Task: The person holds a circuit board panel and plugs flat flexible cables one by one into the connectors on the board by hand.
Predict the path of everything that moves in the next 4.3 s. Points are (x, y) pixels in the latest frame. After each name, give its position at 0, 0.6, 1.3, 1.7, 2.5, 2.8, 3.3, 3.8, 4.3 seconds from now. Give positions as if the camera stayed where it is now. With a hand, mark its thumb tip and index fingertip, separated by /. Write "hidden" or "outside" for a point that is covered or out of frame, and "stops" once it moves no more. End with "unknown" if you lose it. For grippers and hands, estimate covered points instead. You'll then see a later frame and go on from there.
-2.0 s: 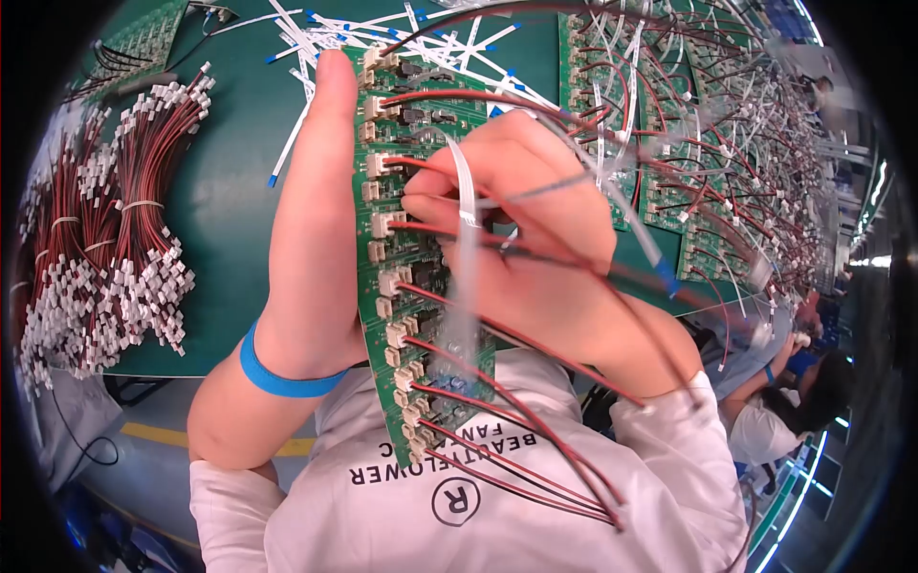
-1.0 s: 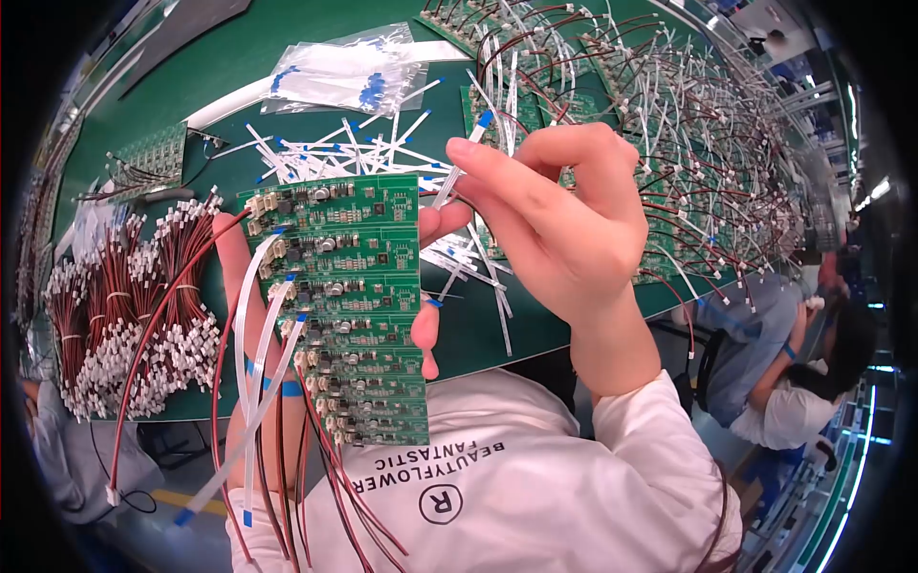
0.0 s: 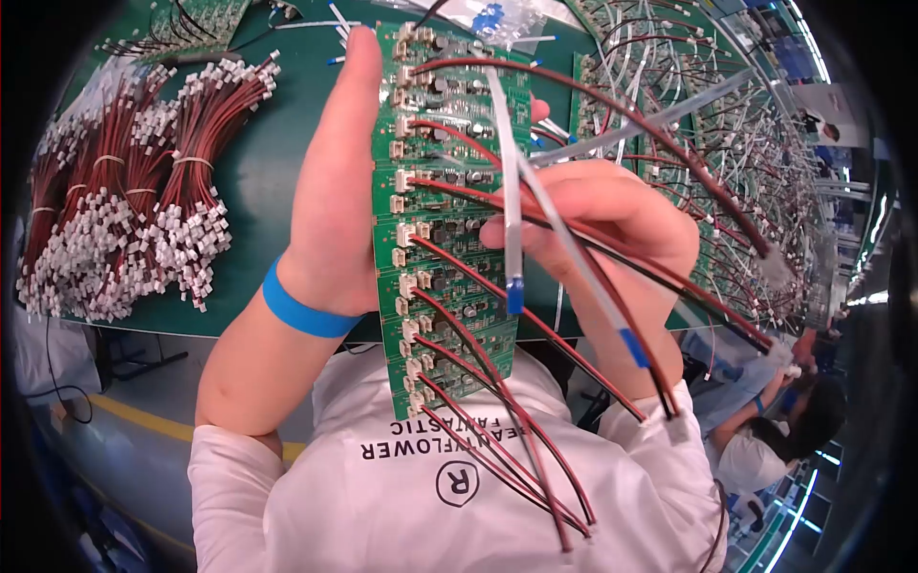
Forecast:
white flat cable with blue tips: (638, 126) (625, 140) (602, 135) (602, 133) (616, 144) (601, 150) (600, 150) (586, 141) (568, 141)
white flat cable with blue tips: (581, 258) (558, 291) (544, 311) (538, 311) (563, 302) (541, 302) (537, 289) (546, 230) (560, 247)
left hand: (369, 37)/(517, 76) (348, 63)/(495, 83) (344, 75)/(484, 91) (345, 76)/(479, 92) (366, 75)/(495, 98) (360, 78)/(488, 98) (370, 77)/(496, 103) (368, 80)/(488, 106) (378, 77)/(498, 109)
right hand: (505, 247)/(522, 206) (478, 223)/(489, 193) (480, 218)/(491, 198) (475, 227)/(485, 201) (485, 224)/(515, 233) (469, 221)/(499, 229) (474, 221)/(511, 233) (467, 218)/(519, 234) (474, 222)/(522, 234)

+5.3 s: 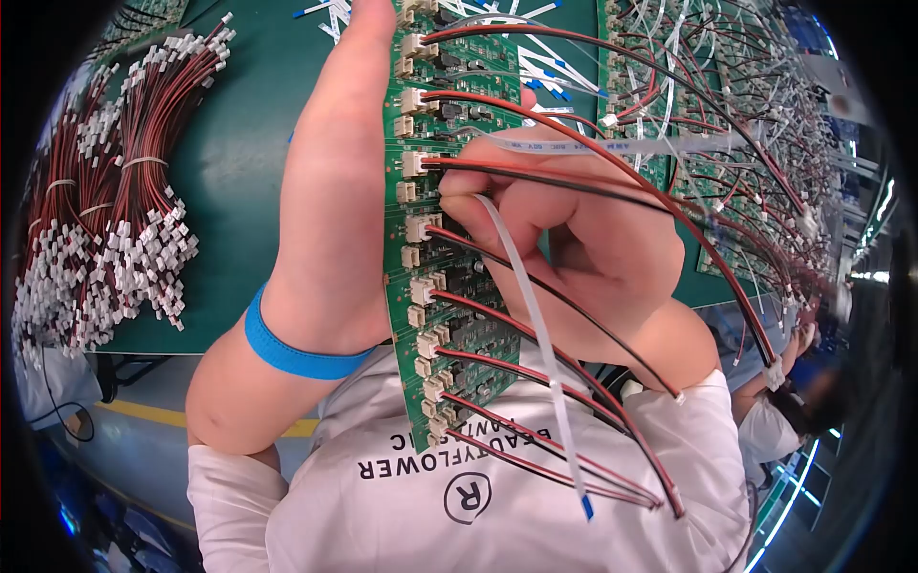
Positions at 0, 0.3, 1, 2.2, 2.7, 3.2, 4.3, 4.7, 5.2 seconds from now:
green circuit board panel: (450, 223) (450, 219) (452, 224) (425, 218) (406, 210) (387, 173) outside (541, 15) (570, 20)
white flat cable with blue tips: (624, 146) (606, 96) (628, 91) hidden hidden hidden hidden hidden hidden
white flat cable with blue tips: (542, 332) (552, 270) (628, 171) hidden hidden hidden hidden hidden hidden
left hand: outside/(560, 52) outside/(592, 53) (340, 18)/(518, 61) (317, 37)/(345, 24) (276, 35)/(294, 7) (270, 26)/(313, 21) outside unknown
right hand: (468, 218)/(487, 217) (469, 214)/(495, 184) (476, 204)/(488, 172) (439, 199)/(442, 201) (465, 200)/(470, 193) (460, 232)/(503, 167) (634, 159)/(581, 91) (743, 109)/(667, 160) (701, 71)/(629, 76)

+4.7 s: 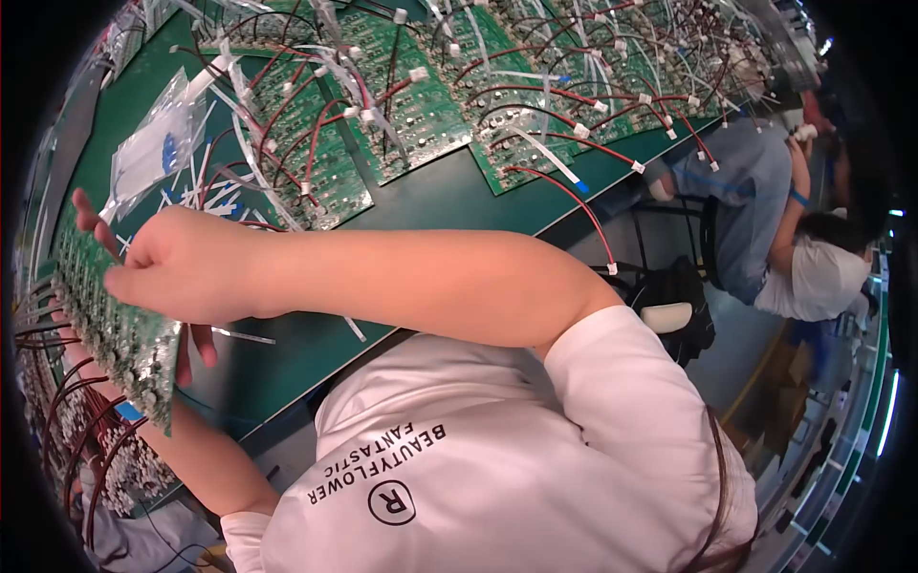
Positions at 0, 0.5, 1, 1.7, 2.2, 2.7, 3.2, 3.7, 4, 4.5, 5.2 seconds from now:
green circuit board panel: (115, 318) (115, 314) (111, 310) (115, 310) (153, 306) (141, 314) (146, 313) (141, 316) (144, 314) (173, 297) (168, 304)
white flat cable with blue tips: hidden hidden hidden (157, 274) (151, 271) (145, 268) (152, 291) (162, 321) (169, 323) (182, 317) (190, 337)
left hand: (70, 282)/(86, 215) (49, 327)/(82, 219) (54, 302)/(100, 205) (53, 299)/(95, 199) (88, 280)/(116, 218) (96, 283)/(105, 245) (100, 282)/(114, 234) (102, 301)/(116, 245) (105, 298)/(112, 250) (114, 280)/(149, 229) (118, 273)/(144, 241)
right hand: (117, 290)/(141, 333) (125, 266)/(141, 284) (116, 217)/(137, 243) (163, 274)/(188, 273) (104, 228)/(104, 239) (150, 306)/(137, 291) (161, 317)/(138, 292) (161, 308)/(141, 300) (165, 305)/(144, 298) (165, 301)/(148, 293) (176, 293)/(166, 298)

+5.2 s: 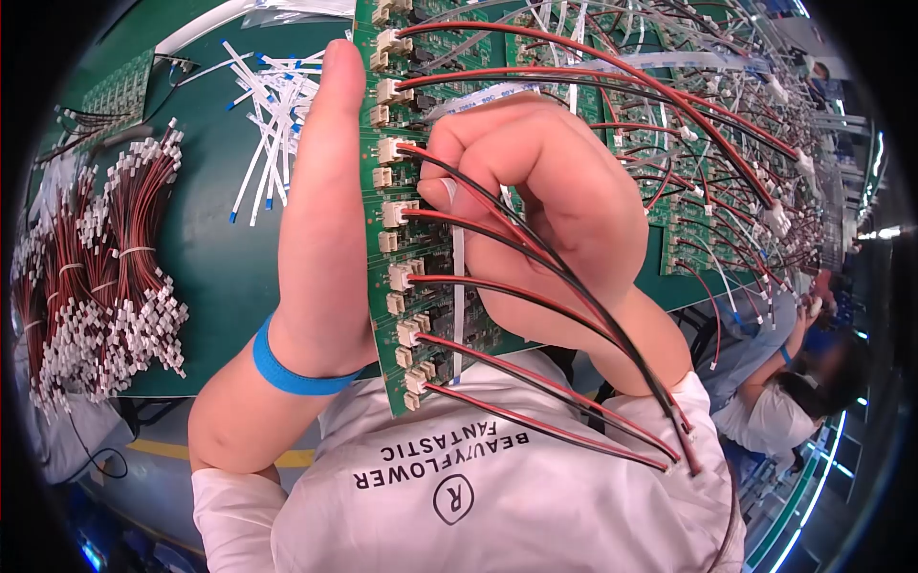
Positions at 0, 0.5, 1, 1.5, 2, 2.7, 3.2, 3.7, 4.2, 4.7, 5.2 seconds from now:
green circuit board panel: (419, 193) (415, 189) (419, 176) (424, 188) (425, 196) (439, 193) (474, 182) (496, 309) (232, 401) (232, 385) (218, 384)
white flat cable with blue tips: (459, 272) (445, 273) (512, 279) (536, 253) (521, 139) hidden hidden hidden hidden hidden hidden
left hand: (324, 72)/(459, 80) (342, 59)/(451, 85) (291, 51)/(451, 46) (346, 69)/(486, 73) (350, 82)/(468, 78) (351, 74)/(481, 88) (382, 36)/(562, 103) (382, 178)/(583, 196) (115, 397)/(169, 289) (139, 379)/(180, 301) (130, 380)/(165, 291)
right hand: (443, 189)/(465, 194) (421, 191)/(452, 189) (437, 200)/(446, 120) (444, 183)/(455, 159) (445, 178)/(448, 165) (427, 185)/(434, 170) unknown

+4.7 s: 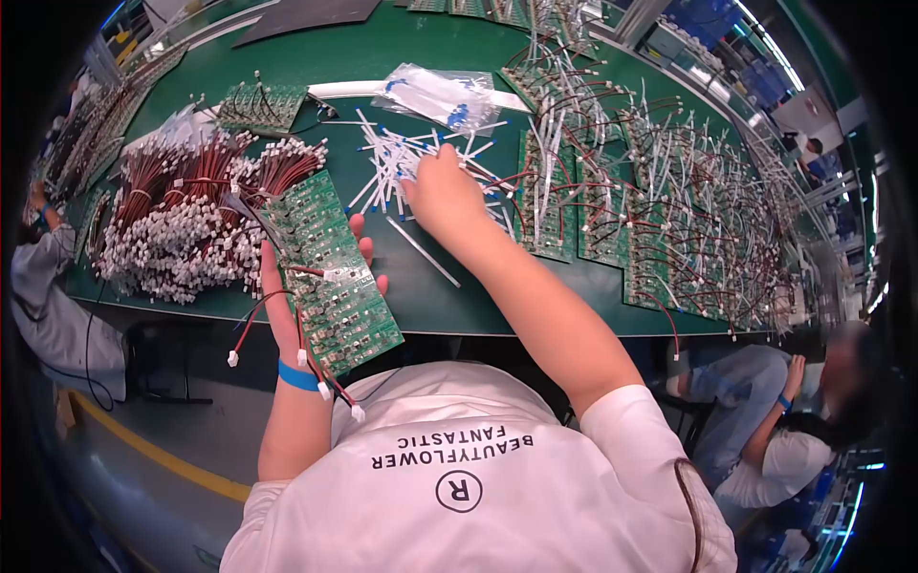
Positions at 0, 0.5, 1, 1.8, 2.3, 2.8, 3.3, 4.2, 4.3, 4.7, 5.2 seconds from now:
green circuit board panel: (330, 275) (327, 264) (363, 237) (422, 163) (408, 158) (417, 152) (420, 164) (426, 174) (425, 174) (426, 168) (421, 167)
white flat cable with blue tips: hidden hidden hidden hidden (472, 191) (474, 167) (475, 186) (389, 207) (378, 201) (384, 186) (445, 128)
white flat cable with blue tips: hidden (451, 133) (477, 191) (449, 173) (442, 192) (452, 190) (454, 192) hidden hidden hidden (469, 168)
left hand: (266, 245)/(333, 210) (264, 238)/(332, 198) (293, 184)/(379, 161) (386, 99)/(451, 108) (363, 104)/(448, 127) (357, 139)/(399, 106) (375, 157)/(376, 113) (408, 141)/(436, 136) (407, 138)/(438, 138) (400, 137)/(448, 138) (389, 126)/(447, 130)
right hand: (407, 186)/(425, 176) (430, 126)/(437, 129) (492, 194)/(470, 181) (448, 176)/(443, 163) (432, 217)/(426, 195) (437, 205)/(435, 174) (436, 198)/(434, 177) (435, 201)/(430, 170) (432, 202)/(428, 170) (425, 206)/(429, 175) (445, 183)/(448, 161)

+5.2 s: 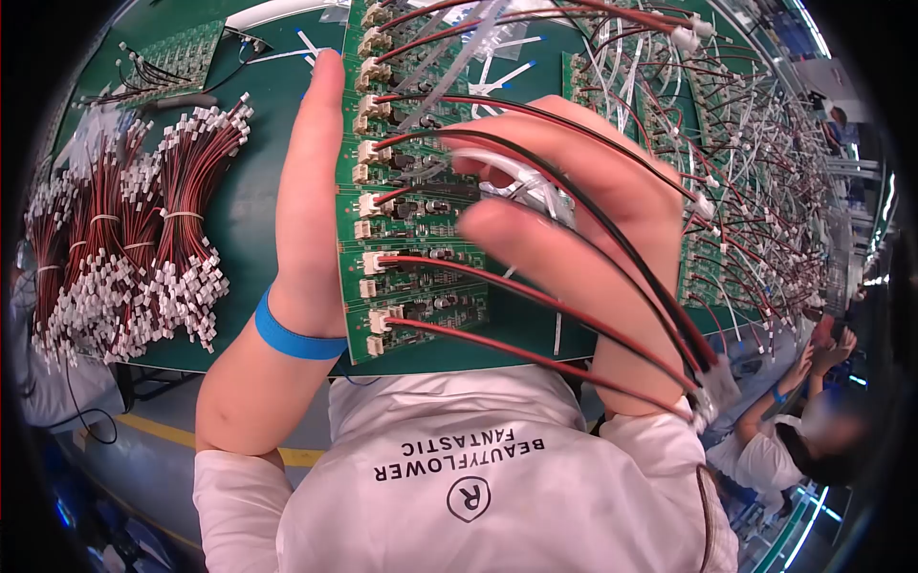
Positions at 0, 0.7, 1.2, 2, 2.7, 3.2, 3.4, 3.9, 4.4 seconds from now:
green circuit board panel: (409, 150) (438, 178) (444, 197) (445, 188) (440, 191) (442, 186) (439, 185) (371, 168) (286, 126)
white flat cable with blue tips: (459, 64) (473, 79) (549, 125) (482, 91) (401, 268) (408, 267) (472, 83) hidden hidden
white flat cable with blue tips: (524, 175) (625, 238) (544, 179) (496, 121) (579, 202) (501, 113) (508, 90) hidden hidden
left hand: (331, 70)/(464, 68) (368, 80)/(498, 94) (377, 80)/(505, 89) (399, 86)/(512, 113) (370, 85)/(486, 80) (383, 78)/(509, 86) (385, 85)/(503, 89) (291, 72)/(460, 74) (192, 105)/(311, 21)
right hand: (471, 216)/(471, 146) (452, 180)/(450, 152) (457, 167)/(460, 142) (464, 183)/(467, 138) (453, 212)/(456, 178) (446, 204)/(447, 182) (491, 190)/(458, 157) (711, 121)/(716, 88) (447, 144)/(454, 138)

